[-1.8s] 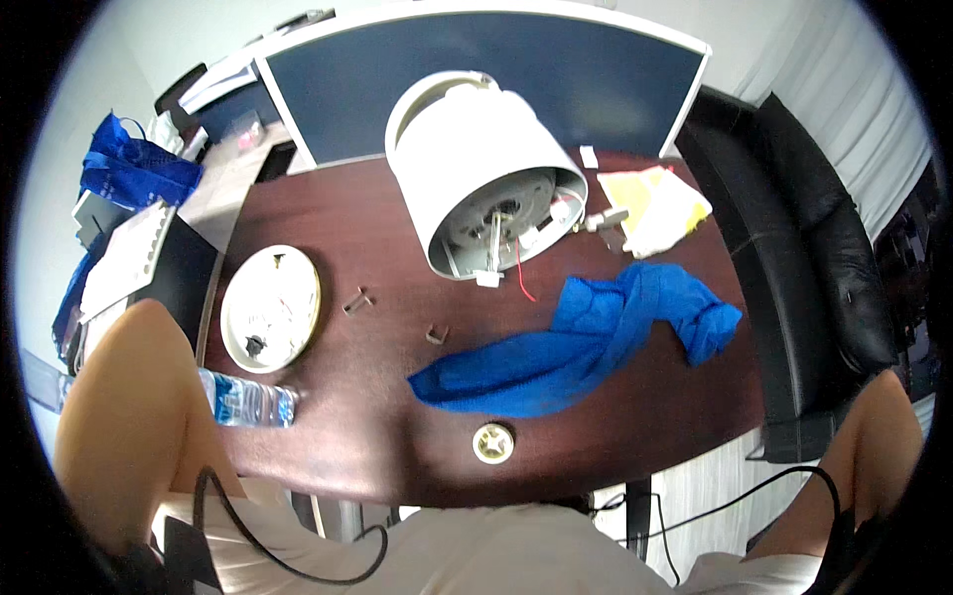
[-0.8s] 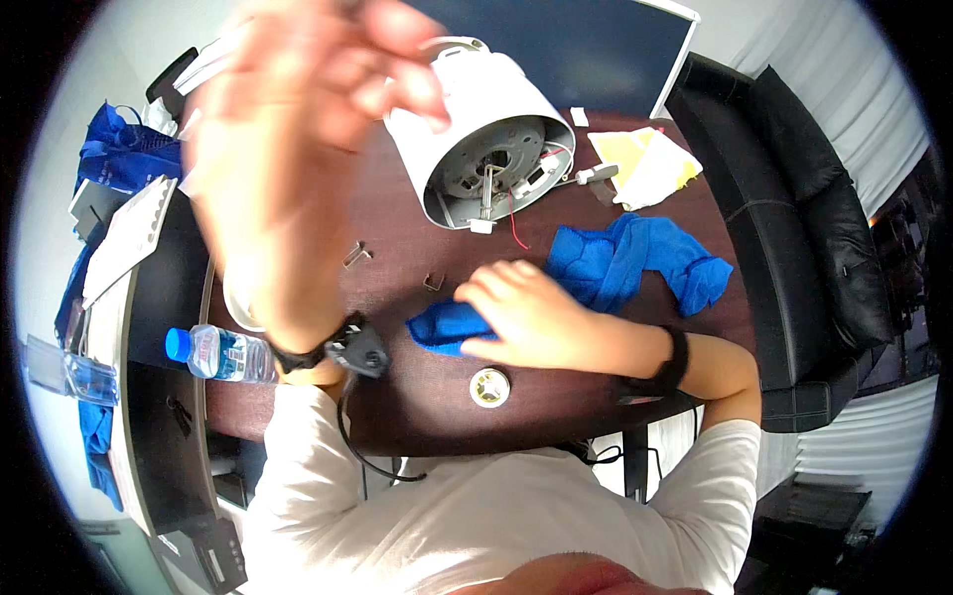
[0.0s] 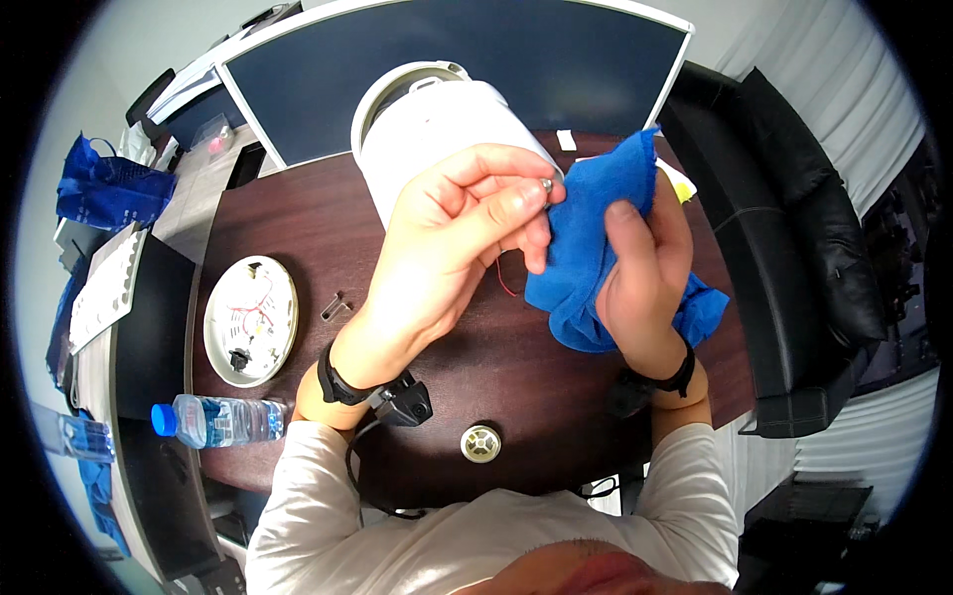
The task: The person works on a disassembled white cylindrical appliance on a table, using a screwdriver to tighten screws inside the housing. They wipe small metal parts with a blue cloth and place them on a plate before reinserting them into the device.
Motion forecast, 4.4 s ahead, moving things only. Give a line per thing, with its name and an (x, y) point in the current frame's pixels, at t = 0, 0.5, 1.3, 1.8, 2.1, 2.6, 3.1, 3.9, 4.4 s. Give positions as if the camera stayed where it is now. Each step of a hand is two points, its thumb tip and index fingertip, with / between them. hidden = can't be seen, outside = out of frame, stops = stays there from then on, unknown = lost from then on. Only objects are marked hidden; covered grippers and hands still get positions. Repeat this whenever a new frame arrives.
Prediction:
blue cloth: (590, 245) (578, 228) (615, 244) (563, 264) (544, 293) (569, 250) (609, 252) (545, 302) (592, 290)
left hand: (528, 190)/(549, 171) (550, 232)/(541, 199) (555, 181)/(577, 164) (459, 139)/(467, 116) (491, 155)/(494, 134) (505, 161)/(516, 135) (542, 184)/(552, 164) (525, 178)/(523, 164) (556, 257)/(557, 238)
right hand: (600, 205)/(581, 184) (563, 239)/(559, 211) (689, 189)/(622, 154) (637, 180)/(593, 139) (527, 262)/(527, 240) (601, 175)/(571, 171) (678, 224)/(636, 156) (526, 289)/(528, 225) (584, 194)/(570, 191)

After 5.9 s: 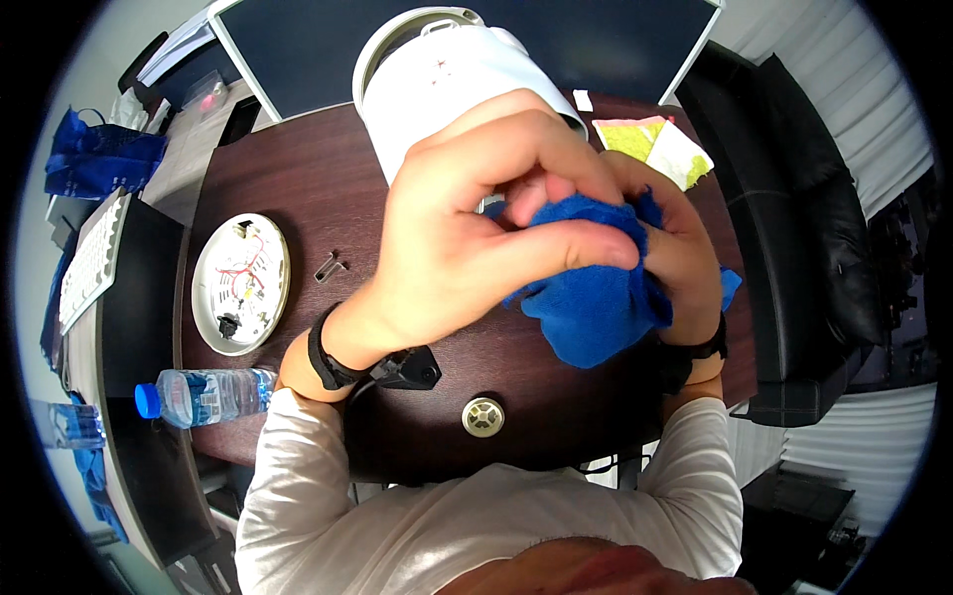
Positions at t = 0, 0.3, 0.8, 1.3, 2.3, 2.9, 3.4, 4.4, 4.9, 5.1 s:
blue cloth: (593, 290) (600, 297) (600, 264) (587, 256) (566, 269) (582, 274) (566, 283) (604, 260) (596, 274) (608, 270)
small silver screw: hidden hidden hidden hidden hidden hidden hidden hidden (617, 230) (633, 208)
left hand: (607, 283)/(591, 203) (609, 252)/(598, 203) (613, 197)/(608, 156) (612, 206)/(596, 178) (589, 213)/(573, 211) (601, 211)/(590, 194) (593, 203)/(581, 215) (603, 200)/(592, 147) (600, 213)/(570, 197) (595, 220)/(591, 187)
right hand: (617, 236)/(567, 190) (621, 237)/(580, 184) (637, 204)/(626, 174) (633, 190)/(637, 166) (595, 233)/(600, 196) (612, 217)/(623, 206) (603, 224)/(608, 201) (632, 198)/(624, 185) (642, 235)/(593, 216) (641, 226)/(590, 205)

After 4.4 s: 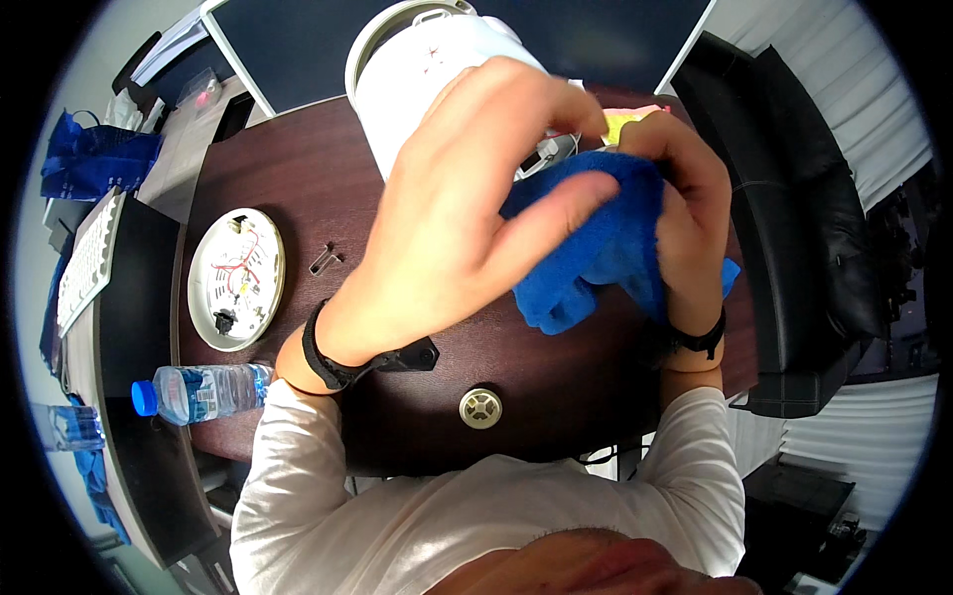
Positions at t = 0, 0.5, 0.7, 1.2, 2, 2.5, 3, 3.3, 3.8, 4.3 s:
blue cloth: (599, 245) (590, 259) (603, 255) (593, 248) (605, 249) (614, 256) (603, 285) (606, 279) (620, 285) (624, 284)
small silver screw: hidden (612, 214) (627, 190) (598, 165) (571, 162) (605, 201) (609, 235) (619, 230) (636, 252) (641, 250)
left hand: (596, 183)/(584, 130) (594, 196)/(563, 181) (588, 203)/(584, 170) (565, 196)/(585, 157) (517, 124)/(569, 180) (587, 199)/(576, 192) (589, 268)/(577, 221) (585, 246)/(590, 209) (589, 259)/(602, 219) (593, 261)/(614, 226)
right hand: (627, 182)/(619, 169) (638, 219)/(587, 201) (636, 209)/(584, 190) (662, 204)/(596, 183) (630, 208)/(593, 198) (674, 232)/(631, 202) (614, 248)/(608, 233) (623, 242)/(602, 236) (633, 257)/(617, 248) (643, 258)/(628, 246)

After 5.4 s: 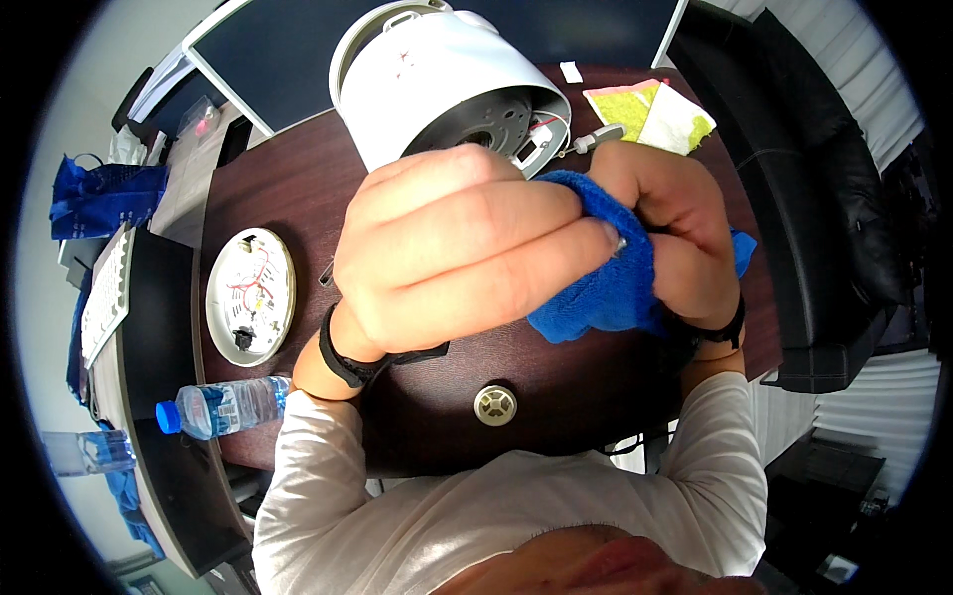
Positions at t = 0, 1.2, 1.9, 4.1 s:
blue cloth: (608, 278) (608, 284) (614, 260) hidden
small silver screw: (621, 244) (620, 254) (600, 212) hidden
left hand: (566, 259)/(579, 223) (568, 266)/(579, 229) (577, 222)/(582, 194) (396, 290)/(392, 286)

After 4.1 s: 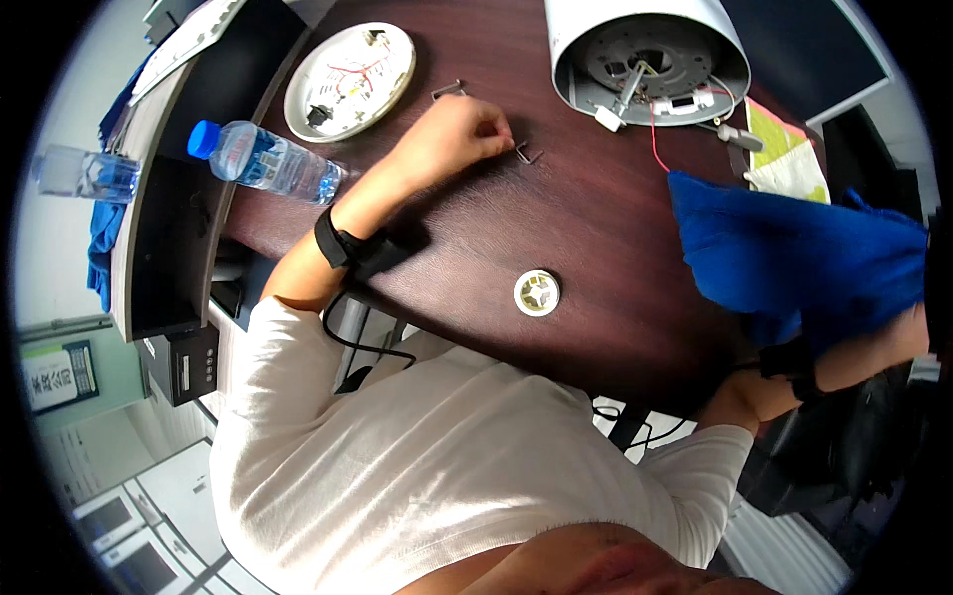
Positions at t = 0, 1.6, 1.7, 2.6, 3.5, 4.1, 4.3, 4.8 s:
small silver screw: hidden (485, 130) (485, 130) hidden (678, 193) (680, 153) (677, 151) hidden
gray-handled screwdriver: (734, 137) (734, 137) (734, 137) (734, 137) (760, 169) (740, 170) (695, 164) (681, 145)
left hand: (505, 140)/(502, 135) (361, 126)/(364, 121) (363, 129)/(365, 122) (484, 141)/(492, 133) (668, 196)/(669, 200) (671, 150)/(674, 155) (668, 147)/(672, 154) (652, 149)/(656, 111)

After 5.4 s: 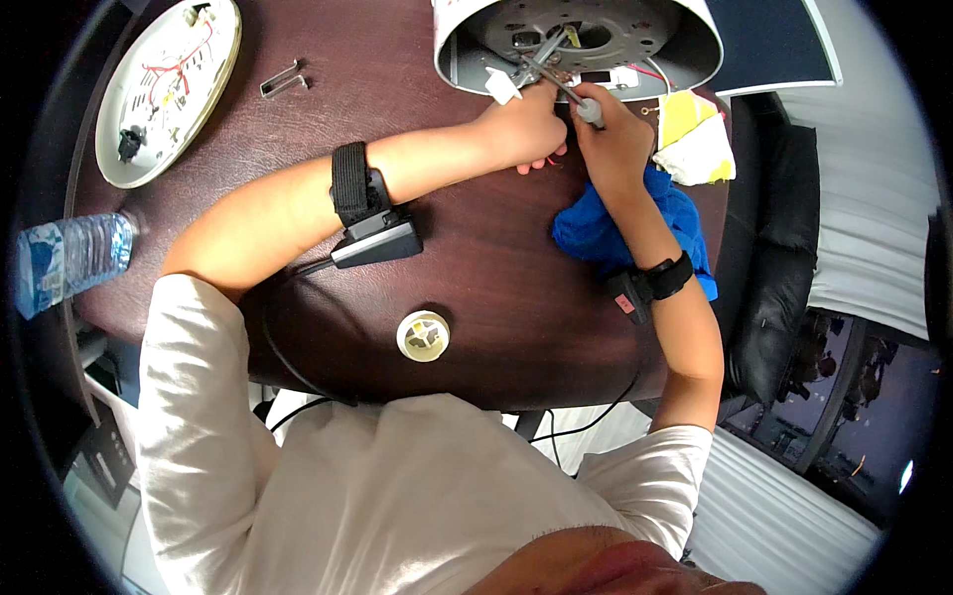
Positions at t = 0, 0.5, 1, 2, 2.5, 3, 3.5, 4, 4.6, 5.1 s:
small silver screw: hidden hidden (590, 131) hidden hidden (604, 115) hidden hidden hidden hidden
gray-handled screwdriver: (585, 107) (589, 106) (639, 149) (639, 127) (642, 107) (643, 154) (631, 146) (628, 122) (622, 106) (620, 110)
white cylindrical appliance housing: (576, 25) (576, 25) (572, 17) (472, 19) (504, 20) (561, 26) (543, 27) (534, 12) (537, 2) (531, 1)
left hand: (550, 125)/(567, 79) (556, 117)/(556, 81) (555, 113)/(558, 69) (581, 90)/(603, 79) (588, 85)/(600, 70) (597, 125)/(610, 76) (573, 116)/(610, 70) (594, 88)/(609, 53) (587, 79)/(612, 53) (584, 82)/(610, 52)
right hand: (575, 109)/(579, 89) (572, 101)/(578, 89) (590, 134)/(577, 137) (604, 93)/(598, 92) (605, 85)/(611, 74) (618, 123)/(595, 127) (607, 120)/(588, 115) (608, 90)/(611, 90) (600, 73)/(616, 80) (603, 70)/(608, 83)

